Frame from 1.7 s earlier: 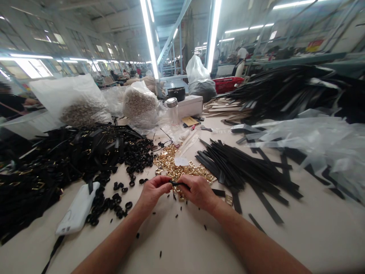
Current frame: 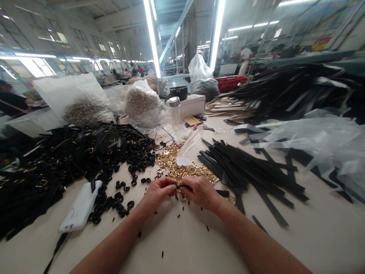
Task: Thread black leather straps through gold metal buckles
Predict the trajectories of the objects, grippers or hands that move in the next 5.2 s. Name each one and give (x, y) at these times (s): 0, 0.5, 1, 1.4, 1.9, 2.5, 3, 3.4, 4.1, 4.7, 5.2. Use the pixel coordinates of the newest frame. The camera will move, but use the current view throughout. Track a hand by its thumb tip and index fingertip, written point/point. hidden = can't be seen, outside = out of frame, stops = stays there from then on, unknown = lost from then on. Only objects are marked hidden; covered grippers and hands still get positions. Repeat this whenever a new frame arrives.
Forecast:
small black keeper loop: (177, 185) (167, 175) (164, 173) (161, 171) (163, 172) (166, 173) (168, 175) stops
left hand: (178, 186)/(178, 184) (168, 177)/(167, 174) (164, 174)/(164, 170) (161, 173)/(160, 168) (163, 174)/(163, 169) (165, 174)/(164, 170) (166, 174)/(166, 170) (168, 174)/(167, 171) (169, 176)/(168, 172) stops

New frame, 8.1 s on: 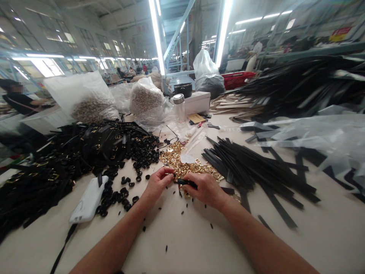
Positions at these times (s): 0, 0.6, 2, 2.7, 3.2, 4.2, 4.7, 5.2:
small black keeper loop: (174, 175) (174, 175) (180, 181) stops
left hand: (174, 175)/(174, 172) (175, 176)/(175, 174) (180, 184)/(182, 182) (179, 184)/(181, 183) (180, 185)/(180, 185) (180, 185)/(182, 183) stops

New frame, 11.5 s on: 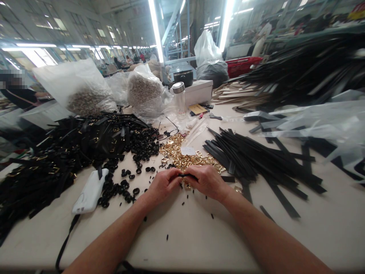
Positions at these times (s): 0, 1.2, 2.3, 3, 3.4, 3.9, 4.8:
small black keeper loop: (181, 176) (173, 171) (177, 163) stops
small black keeper loop: hidden hidden hidden (167, 169) (174, 170) (179, 173) (181, 173)
left hand: (182, 178)/(183, 178) (174, 177)/(174, 172) (172, 172)/(173, 170) (167, 170)/(169, 170) (176, 171)/(171, 172) (181, 173)/(176, 174) (182, 175)/(180, 171)

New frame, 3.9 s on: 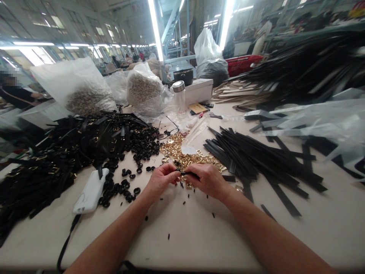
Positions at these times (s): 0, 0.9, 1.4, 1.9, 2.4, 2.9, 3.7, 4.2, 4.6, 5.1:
right hand: (186, 175)/(186, 174) (186, 175)/(186, 174) (186, 175)/(186, 174) (186, 176)/(185, 175) (185, 176)/(186, 175) (185, 176)/(186, 175) (185, 176)/(186, 175) (186, 176)/(182, 167) (185, 178)/(182, 171) (185, 177)/(184, 173)

